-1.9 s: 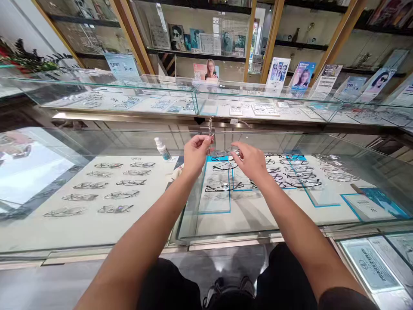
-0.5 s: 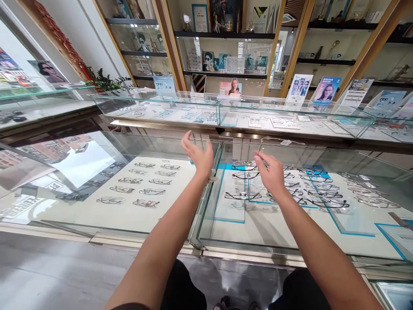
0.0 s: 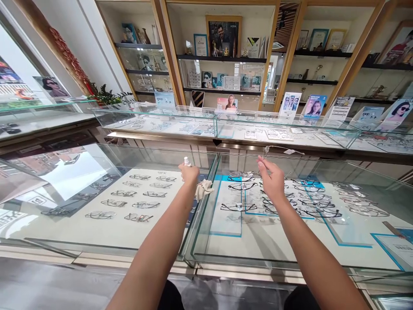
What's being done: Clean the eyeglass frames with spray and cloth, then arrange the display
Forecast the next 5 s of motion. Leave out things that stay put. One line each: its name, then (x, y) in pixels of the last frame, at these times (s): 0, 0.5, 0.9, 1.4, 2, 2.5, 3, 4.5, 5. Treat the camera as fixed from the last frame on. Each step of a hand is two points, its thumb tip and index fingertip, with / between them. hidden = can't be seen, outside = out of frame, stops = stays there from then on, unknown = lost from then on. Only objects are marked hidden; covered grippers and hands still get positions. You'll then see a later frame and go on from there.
thin metal-framed eyeglasses with tag: (267, 160) (268, 157) (252, 163) (244, 168) (255, 161) stops
small white spray bottle: (194, 163) (212, 158) (228, 169) (233, 169) (238, 175) (206, 155) (191, 161) (194, 164) (194, 164)
right hand: (260, 163)/(257, 157) (265, 159)/(256, 158) (251, 166)/(243, 172) (245, 170)/(237, 177) (255, 163)/(246, 165) (258, 161)/(249, 163) stops

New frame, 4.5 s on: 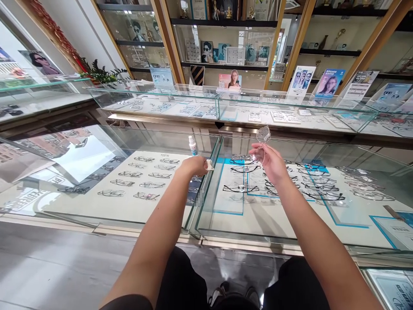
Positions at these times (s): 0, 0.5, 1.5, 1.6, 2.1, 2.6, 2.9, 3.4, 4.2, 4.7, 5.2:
thin metal-framed eyeglasses with tag: (261, 142) (261, 142) (254, 149) (253, 149) (252, 148) (261, 142) (266, 139) (273, 138) (272, 141) (241, 155) (240, 157)
beige cleaning cloth: (208, 166) (204, 164) (230, 164) (231, 164) (233, 164) (240, 160) (241, 168) (246, 165) (234, 155) stops
left hand: (203, 177)/(204, 171) (198, 172)/(199, 167) (228, 151)/(229, 155) (230, 151)/(231, 155) (233, 152)/(234, 153) (229, 146)/(231, 151) (231, 152)/(242, 156) (238, 161)/(244, 161) (226, 145)/(228, 146) (226, 148)/(231, 145) (232, 151)/(233, 149)
right hand: (263, 143)/(253, 146) (263, 143)/(253, 146) (256, 150)/(244, 154) (255, 152)/(244, 156) (253, 151)/(242, 153) (262, 145)/(252, 148) (267, 141)/(256, 144) (275, 136)/(264, 139) (271, 139)/(262, 143) (243, 157)/(235, 163) (240, 160)/(231, 167)

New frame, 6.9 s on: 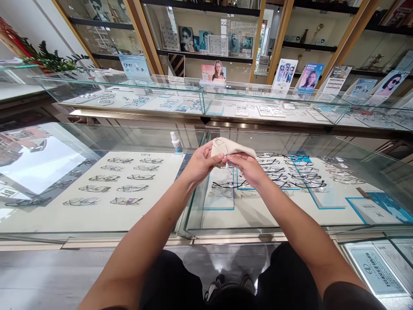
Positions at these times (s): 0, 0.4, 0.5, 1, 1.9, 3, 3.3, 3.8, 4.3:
thin metal-framed eyeglasses with tag: (225, 157) (220, 161) (220, 160) (221, 159) (217, 159) (216, 160) (216, 162) (219, 161) (241, 145)
beige cleaning cloth: (227, 148) (226, 154) (226, 154) (226, 152) (225, 155) (222, 175) (221, 180) (221, 178) (218, 154)
left hand: (226, 154)/(226, 146) (219, 143)/(221, 156) (219, 144)/(221, 155) (224, 151)/(223, 153) (218, 144)/(219, 156) unknown
right hand: (225, 157)/(223, 160) (221, 164)/(218, 169) (223, 162)/(220, 168) (220, 163)/(219, 169) (217, 165)/(215, 171) (232, 165)/(225, 169) (233, 162)/(229, 166) (234, 161)/(228, 165) (240, 149)/(234, 151)

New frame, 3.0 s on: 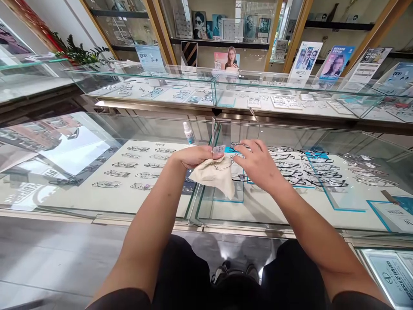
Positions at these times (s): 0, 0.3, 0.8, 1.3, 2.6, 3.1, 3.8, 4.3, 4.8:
thin metal-framed eyeglasses with tag: (227, 152) (227, 154) (230, 153) (254, 137) (246, 138) (246, 137) (248, 138) stops
beige cleaning cloth: (234, 167) (233, 172) (232, 171) (229, 146) (239, 158) (240, 155) (242, 158) (243, 162) (239, 163)
right hand: (244, 158)/(236, 161) (245, 154)/(240, 158) (246, 153)/(240, 158) (253, 141)/(247, 144) (244, 143)/(238, 142) (243, 143)/(239, 142) (245, 141)/(240, 142) stops

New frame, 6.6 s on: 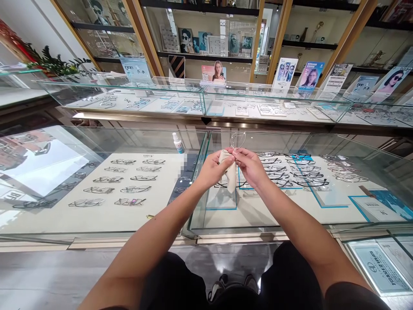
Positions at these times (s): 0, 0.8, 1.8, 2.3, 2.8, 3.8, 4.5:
thin metal-framed eyeglasses with tag: (236, 147) (249, 137) (202, 178) (212, 173) (221, 171) (222, 167) (241, 135)
beige cleaning cloth: (229, 170) (221, 156) (208, 172) (213, 165) (215, 164) (212, 154) (203, 170)
left hand: (236, 157)/(231, 163) (215, 139)/(217, 151) (218, 166)/(216, 169) (221, 155)/(218, 156) (222, 158)/(220, 162) (220, 150)/(216, 154) (211, 150)/(205, 153)
right hand: (233, 151)/(231, 154) (244, 143)/(243, 145) (216, 178)/(213, 179) (221, 164)/(222, 168) (226, 162)/(227, 166) (228, 160)/(232, 164) (252, 137)/(251, 140)

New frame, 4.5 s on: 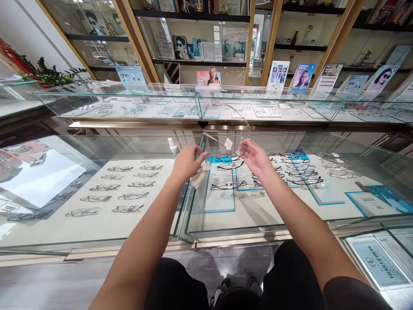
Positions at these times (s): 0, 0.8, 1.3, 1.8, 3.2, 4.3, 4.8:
thin metal-framed eyeglasses with tag: (236, 138) (227, 145) (219, 150) (213, 143) (228, 89) (223, 97) (224, 96)
left hand: (207, 153)/(202, 156) (219, 156)/(223, 154) (202, 145)/(203, 144) (197, 143)/(200, 145) (190, 91)/(191, 83) (210, 100)/(193, 89) (211, 101)/(194, 86)
right hand: (247, 139)/(246, 142) (240, 143)/(239, 146) (247, 142)/(249, 152) (244, 145)/(237, 148) (269, 91)/(262, 89) (251, 101)/(251, 85) (241, 103)/(249, 84)

